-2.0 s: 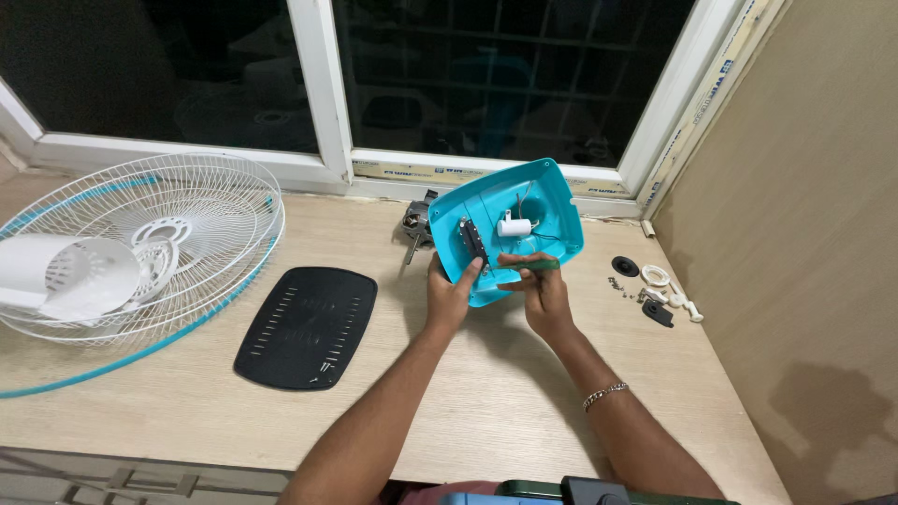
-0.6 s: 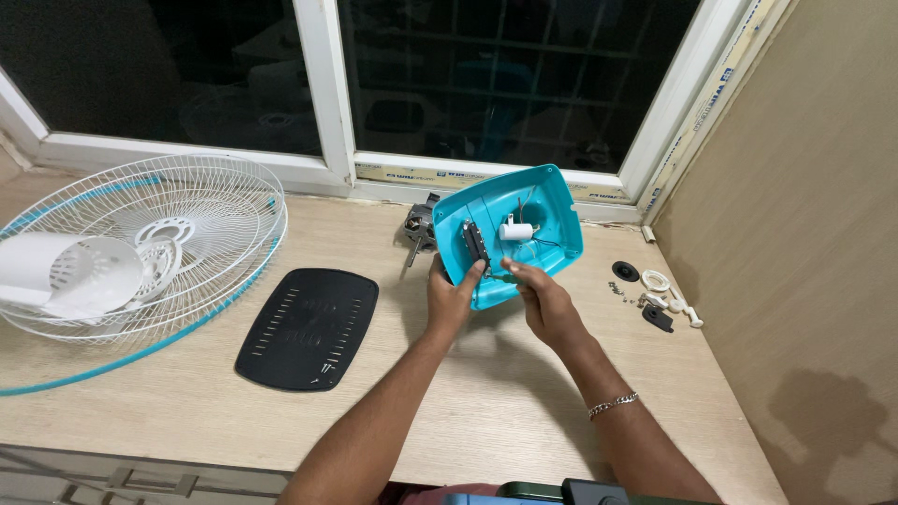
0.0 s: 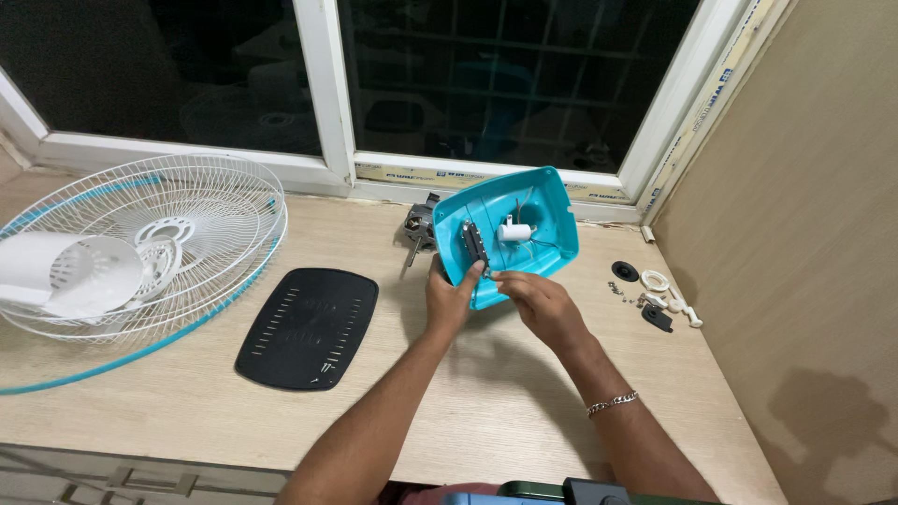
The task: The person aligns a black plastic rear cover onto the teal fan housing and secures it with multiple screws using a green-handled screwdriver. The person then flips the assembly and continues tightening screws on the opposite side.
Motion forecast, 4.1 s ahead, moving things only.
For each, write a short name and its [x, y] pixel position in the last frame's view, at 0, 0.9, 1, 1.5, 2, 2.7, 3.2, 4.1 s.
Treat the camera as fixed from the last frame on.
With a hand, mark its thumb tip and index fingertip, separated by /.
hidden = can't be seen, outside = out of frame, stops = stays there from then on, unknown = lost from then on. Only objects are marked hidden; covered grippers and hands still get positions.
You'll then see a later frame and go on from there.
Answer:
teal fan housing: [505, 234] [515, 258] stops
green-handled screwdriver: [505, 279] [506, 308] [503, 308] [499, 314] [497, 303] stops
left hand: [480, 262]/[462, 251] [488, 280]/[464, 251] stops
right hand: [504, 290]/[502, 286] [505, 315]/[517, 316] [503, 315]/[514, 319] [499, 308]/[489, 315] [506, 311]/[510, 311] [500, 303]/[495, 311] [499, 307]/[506, 310] [499, 299]/[498, 306]

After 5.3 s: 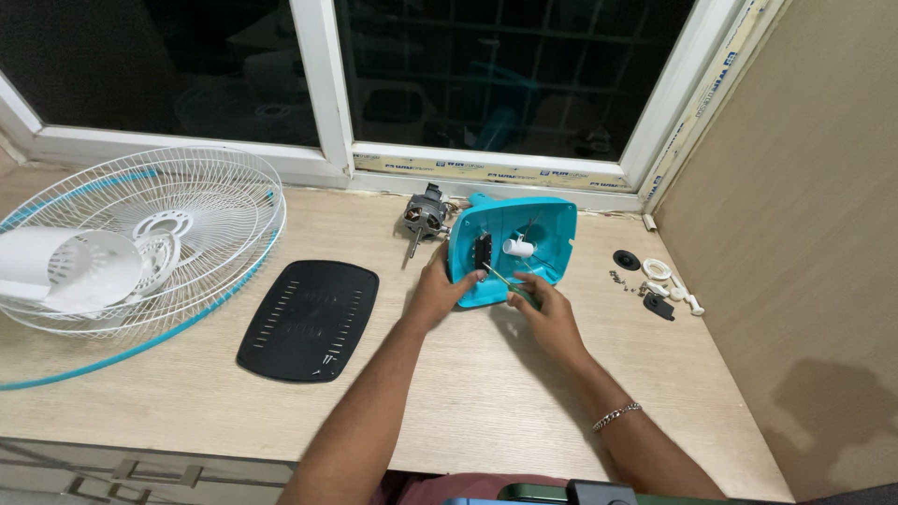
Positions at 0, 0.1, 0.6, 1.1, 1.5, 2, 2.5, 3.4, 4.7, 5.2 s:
teal fan housing: [514, 250] [513, 250] [501, 229] [490, 217] [490, 217] [493, 217] [495, 220] [510, 248] stops
green-handled screwdriver: [514, 286] [516, 285] [534, 280] [515, 255] [507, 259] [509, 260] [511, 257] [509, 301] stops
left hand: [485, 274]/[463, 242] [484, 273]/[461, 241] [471, 258]/[456, 234] [465, 259]/[451, 232] [465, 257]/[453, 233] [468, 258]/[450, 231] [471, 260]/[451, 230] [486, 277]/[460, 243] [489, 280]/[468, 263] [485, 278]/[462, 261]
right hand: [513, 298]/[516, 277] [514, 294]/[514, 282] [532, 285]/[530, 273] [507, 261]/[512, 248] [495, 264]/[501, 252] [495, 265]/[501, 259] [495, 264]/[497, 251] [514, 314]/[516, 300] [508, 304]/[502, 318] [508, 308]/[512, 307]

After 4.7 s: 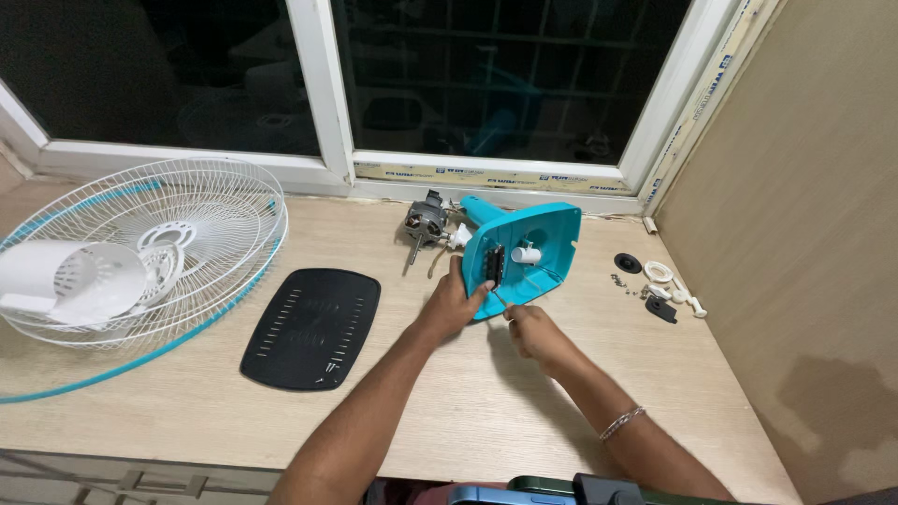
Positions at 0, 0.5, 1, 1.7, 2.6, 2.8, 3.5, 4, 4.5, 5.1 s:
green-handled screwdriver: [507, 307] [505, 304] [506, 304] [502, 301] [500, 296] [498, 295] [501, 302] [494, 292] stops
right hand: [511, 308]/[505, 322] [511, 312]/[514, 311] [509, 299]/[503, 310] [507, 310]/[516, 315] [514, 312]/[511, 307] [503, 307]/[509, 308] [503, 300]/[494, 307] [512, 309]/[501, 287] [514, 311]/[503, 287] [513, 306]/[508, 294]

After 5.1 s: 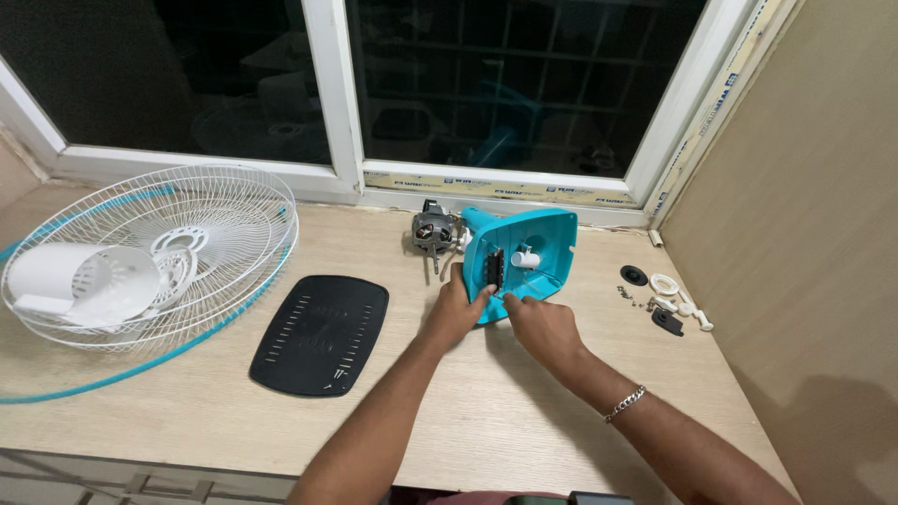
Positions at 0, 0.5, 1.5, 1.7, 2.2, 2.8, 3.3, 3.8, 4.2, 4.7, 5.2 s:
teal fan housing: [521, 261] [519, 262] [518, 263] [517, 267] [502, 269] [508, 268] stops
green-handled screwdriver: [501, 297] [500, 301] [503, 309] [508, 309] [597, 303] [603, 321] [608, 336] stops
black plastic vented cover: [320, 335] [320, 335] [320, 335] [320, 335] [320, 335] [320, 335] [320, 335] [320, 335] [320, 335] [316, 341] [355, 318]
bunch of small screws: [340, 375] [340, 375] [340, 375] [340, 375] [340, 375] [340, 375] [340, 375] [340, 375] [340, 375] [340, 375] [363, 363]
left hand: [492, 287]/[468, 273] [491, 290]/[468, 277] [491, 288]/[469, 272] [485, 291]/[463, 264] [464, 271]/[427, 238] [466, 271]/[463, 264] [468, 278]/[464, 267] [469, 278]/[465, 268] [444, 280]/[437, 262] [326, 355]/[327, 308] [372, 319]/[368, 294]
right hand: [519, 315]/[513, 303] [515, 319]/[515, 317] [504, 303]/[494, 312] [510, 303]/[498, 316] [590, 306]/[602, 296] [557, 290]/[563, 284] [481, 286]/[490, 271] [478, 287]/[486, 273] [485, 282]/[493, 273] [400, 360]/[399, 352] [388, 350]/[376, 339]

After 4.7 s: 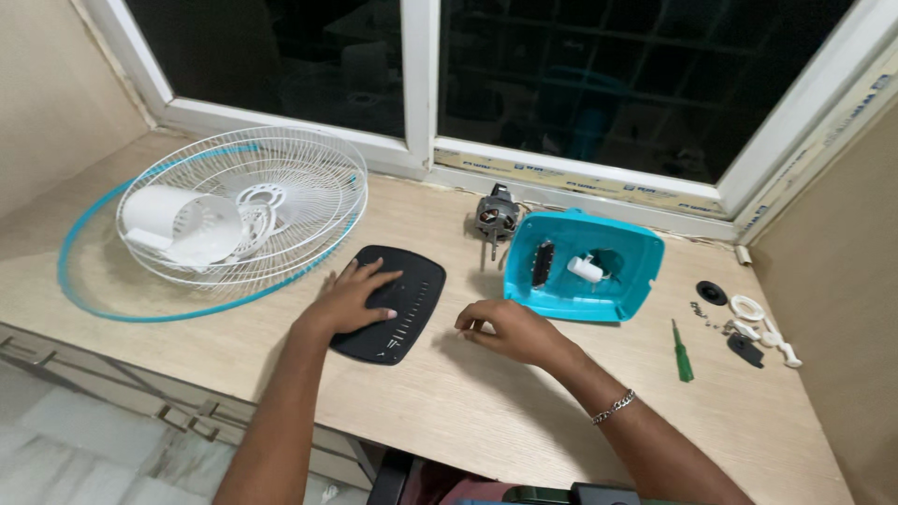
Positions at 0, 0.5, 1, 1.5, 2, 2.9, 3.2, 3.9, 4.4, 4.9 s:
black plastic vented cover: [384, 304] [423, 289] [432, 287] stops
bunch of small screws: [394, 342] [420, 335] [446, 327] [442, 322] [452, 284] [619, 319] [659, 321] hidden hidden hidden
left hand: [391, 319]/[397, 275] [437, 293]/[436, 268] [446, 343]/[439, 326] [435, 323]/[433, 321] [450, 279]/[444, 278] [617, 308]/[630, 305] [655, 327]/[654, 314] [643, 328]/[640, 320] [539, 237]/[516, 208] [532, 241]/[526, 211]
right hand: [463, 338]/[462, 329] [451, 325]/[440, 313] [457, 326]/[449, 320] [459, 331]/[453, 324] [456, 301]/[460, 299] [620, 291]/[598, 279] [658, 286]/[645, 303] [689, 326]/[697, 334] [692, 329]/[703, 340] [693, 332]/[703, 342]

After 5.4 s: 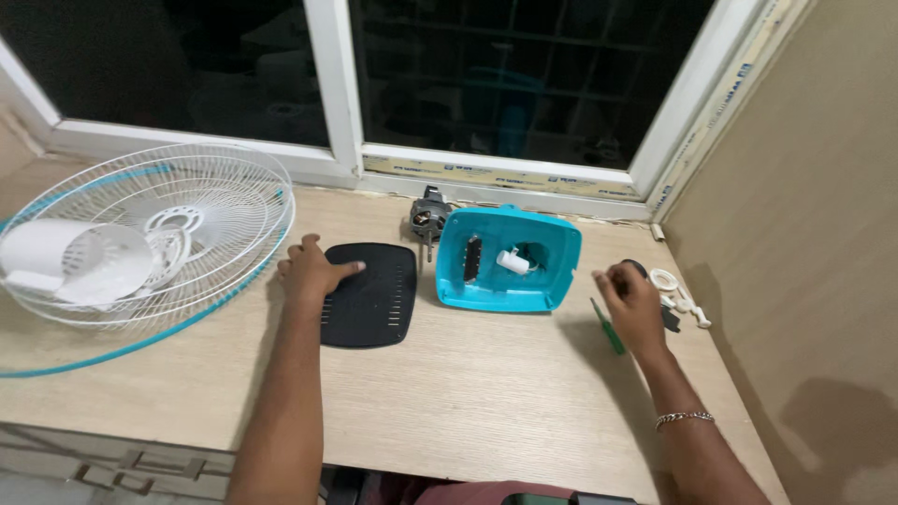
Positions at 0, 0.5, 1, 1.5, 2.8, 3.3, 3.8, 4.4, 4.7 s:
teal fan housing: [508, 260] [508, 260] [508, 260] [508, 260] [508, 260] [508, 260] [508, 260] [508, 260] [511, 212]
black plastic vented cover: [365, 295] [363, 292] [373, 206] [500, 275] [530, 226] [508, 259] stops
left hand: [361, 272]/[313, 240] [336, 271]/[312, 260] [345, 231]/[336, 223] [449, 257]/[451, 246] [449, 249]/[443, 223] [434, 260]/[430, 244] [440, 260]/[436, 246] [451, 258]/[440, 232] [456, 259]/[446, 244]
right hand: [595, 276]/[605, 283] [472, 306]/[486, 308] [507, 271]/[486, 290] [555, 255]/[544, 246] [585, 262]/[594, 234] [573, 277]/[577, 271] [572, 278]/[580, 273] [560, 280]/[575, 266] [563, 271]/[565, 259]

